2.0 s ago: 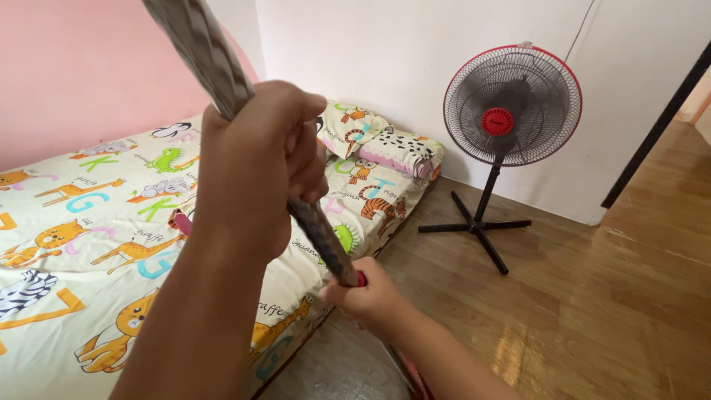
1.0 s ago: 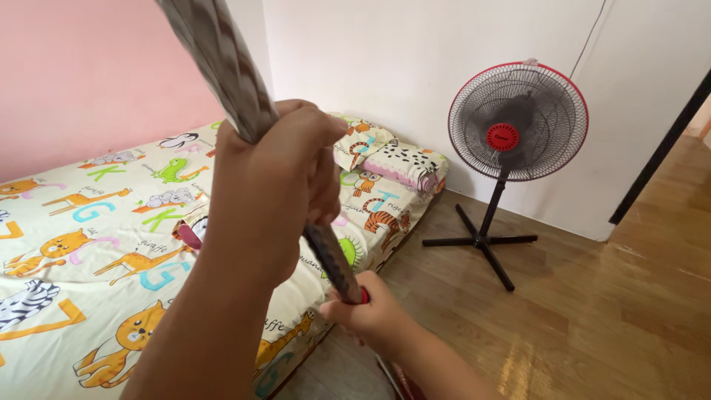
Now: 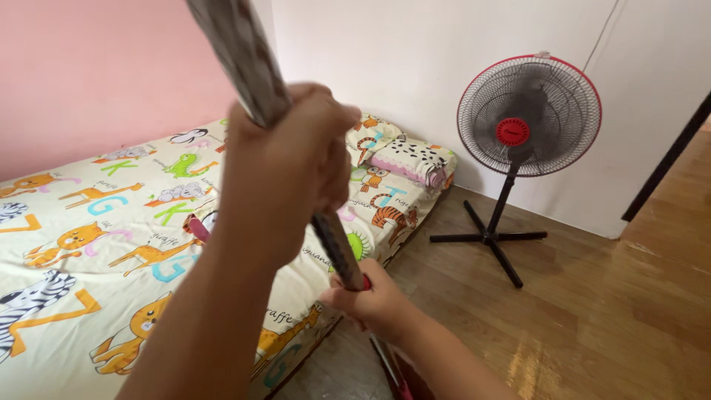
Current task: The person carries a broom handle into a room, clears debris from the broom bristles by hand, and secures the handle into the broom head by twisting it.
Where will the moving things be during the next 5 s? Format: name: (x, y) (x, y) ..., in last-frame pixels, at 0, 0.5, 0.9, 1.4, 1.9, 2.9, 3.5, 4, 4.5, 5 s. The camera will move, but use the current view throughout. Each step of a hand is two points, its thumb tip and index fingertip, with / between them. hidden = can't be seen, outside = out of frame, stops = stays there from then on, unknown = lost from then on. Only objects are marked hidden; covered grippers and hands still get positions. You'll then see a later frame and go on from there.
red broom with metal handle: (360, 287) (382, 262) (334, 273) (397, 283) (346, 275) (307, 267) (394, 275) (284, 253) (336, 280) (356, 292)
left hand: (342, 114)/(314, 159) (276, 43)/(258, 95) (322, 108)/(303, 150) (348, 165)/(330, 202) (315, 164)/(304, 198) (224, 53)/(210, 115) (338, 123)/(327, 161) outside/(251, 18) (358, 56)/(355, 100) (347, 96)/(328, 146)
right hand: (327, 299)/(355, 307) (346, 274)/(377, 285) (301, 279)/(331, 281) (371, 294)/(399, 295) (320, 290)/(340, 291) (275, 274)/(305, 287) (365, 273)/(384, 289) (253, 249)/(282, 274) (304, 273)/(328, 297) (322, 289)/(349, 306)

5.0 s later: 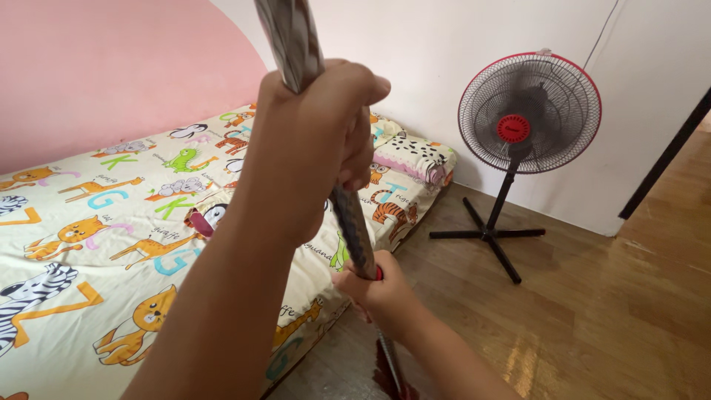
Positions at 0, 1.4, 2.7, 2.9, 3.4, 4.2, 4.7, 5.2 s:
red broom with metal handle: (371, 276) (394, 237) (468, 262) (465, 282) (467, 236) (449, 254) (425, 233) (465, 260)
left hand: (374, 80)/(354, 128) (424, 194)/(405, 215) (504, 265)/(488, 266) (495, 279)/(477, 282) (491, 230)/(472, 240) (467, 241)/(454, 247) (453, 142)/(453, 144) (506, 250)/(488, 254)
right hand: (333, 277)/(359, 294) (386, 248)/(385, 240) (465, 247)/(458, 251) (459, 269)/(454, 274) (447, 228)/(435, 224) (422, 242)/(423, 227) (407, 235)/(421, 246) (445, 256)/(451, 258)

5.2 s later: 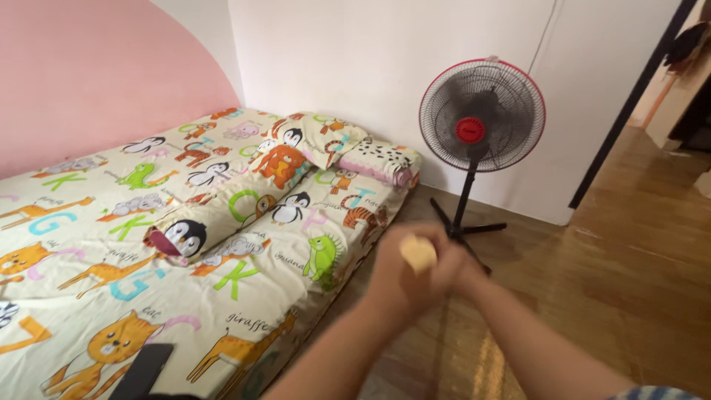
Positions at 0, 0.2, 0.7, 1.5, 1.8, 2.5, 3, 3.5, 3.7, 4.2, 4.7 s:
red broom with metal handle: (427, 256) (426, 245) (417, 200) (396, 230) (407, 222) (372, 249) (375, 221) (387, 267) (382, 229) (382, 236) (404, 215)
left hand: (459, 244)/(443, 248) (457, 229)/(429, 230) (398, 105)/(391, 131) (419, 176)/(396, 202) (414, 170)/(391, 189) (373, 212)/(353, 236) (383, 184)/(365, 204) (410, 239)/(392, 260) (407, 207)/(385, 232) (400, 117)/(386, 135) (468, 107)/(437, 130)
right hand: (411, 252)/(417, 254) (408, 259)/(417, 257) (393, 212)/(410, 226) (382, 246)/(381, 234) (391, 223)/(399, 232) (358, 263)/(364, 257) (354, 220)/(359, 209) (379, 239)/(370, 239) (369, 231)/(360, 228) (355, 237)/(368, 246) (371, 195)/(380, 196)

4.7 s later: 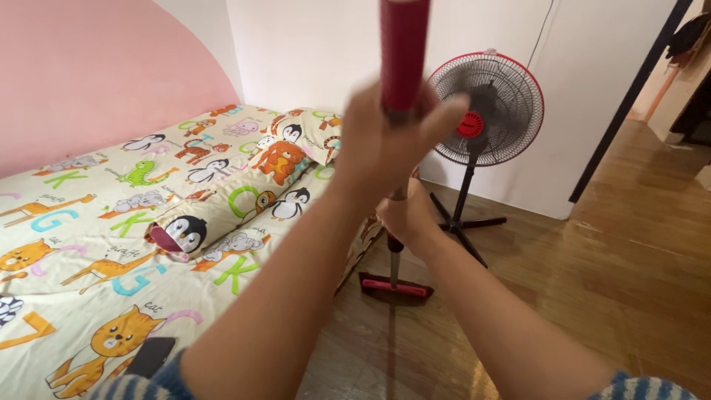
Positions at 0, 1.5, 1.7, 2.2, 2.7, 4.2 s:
red broom with metal handle: (397, 213) (336, 247) (329, 262) (366, 218) (374, 220) (472, 247)
left hand: (455, 105)/(426, 128) (244, 10)/(219, 84) (286, 25)/(273, 83) (358, 43)/(367, 69) (367, 153)/(386, 177) (492, 246)/(487, 222)
right hand: (364, 194)/(374, 195) (330, 264)/(335, 260) (310, 268)/(326, 272) (335, 222)/(352, 234) (362, 249)/(373, 206) (500, 208)/(498, 236)

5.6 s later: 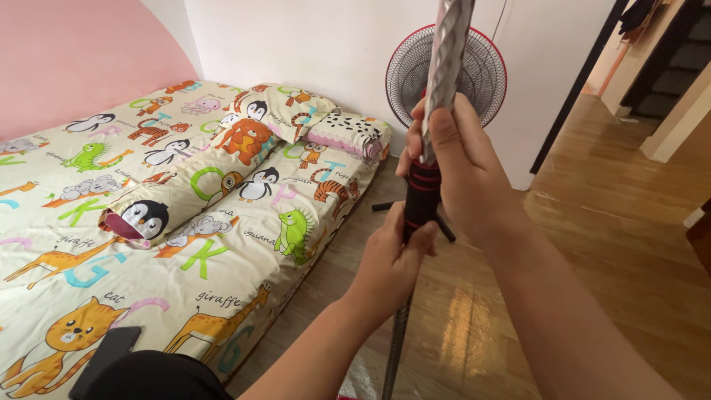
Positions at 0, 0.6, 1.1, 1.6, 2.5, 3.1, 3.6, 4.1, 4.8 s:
red broom with metal handle: (421, 201) (402, 184) (404, 198) (401, 199) (415, 192) (405, 201) (413, 207) (408, 215) (413, 225)
left hand: (433, 225)/(426, 221) (413, 207)/(408, 204) (412, 236)/(402, 196) (410, 227)/(395, 204) (400, 204)/(428, 235) (413, 225)/(410, 225) (391, 220)/(428, 247) (388, 226)/(422, 258) (404, 233)/(427, 264)
right hand: (441, 110)/(413, 120) (405, 177)/(410, 138) (415, 174)/(419, 166) (422, 150)/(426, 143) (427, 149)/(441, 147) (419, 169)/(428, 163) (423, 192)/(435, 164) (419, 177)/(428, 174) (421, 141)/(399, 145)

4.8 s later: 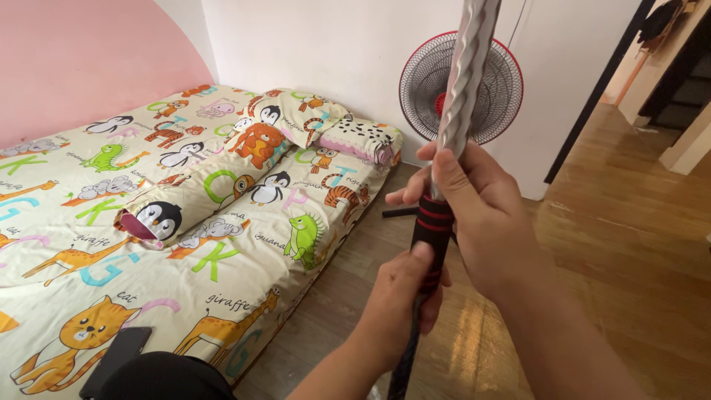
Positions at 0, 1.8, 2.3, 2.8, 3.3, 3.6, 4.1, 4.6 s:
red broom with metal handle: (431, 237) (331, 215) (329, 259) (275, 260) (301, 226) (252, 149) (104, 136) (253, 96)
left hand: (420, 244)/(444, 276) outside outside outside/(152, 8) outside/(139, 4) (209, 95)/(256, 119) outside/(95, 1) (343, 171)/(347, 173)
right hand: (443, 152)/(418, 155) (326, 256)/(335, 263) (331, 295)/(347, 303) (280, 313)/(300, 316) (325, 273)/(338, 282) (296, 244)/(310, 246) (368, 309)/(371, 301) (366, 249)/(377, 230)

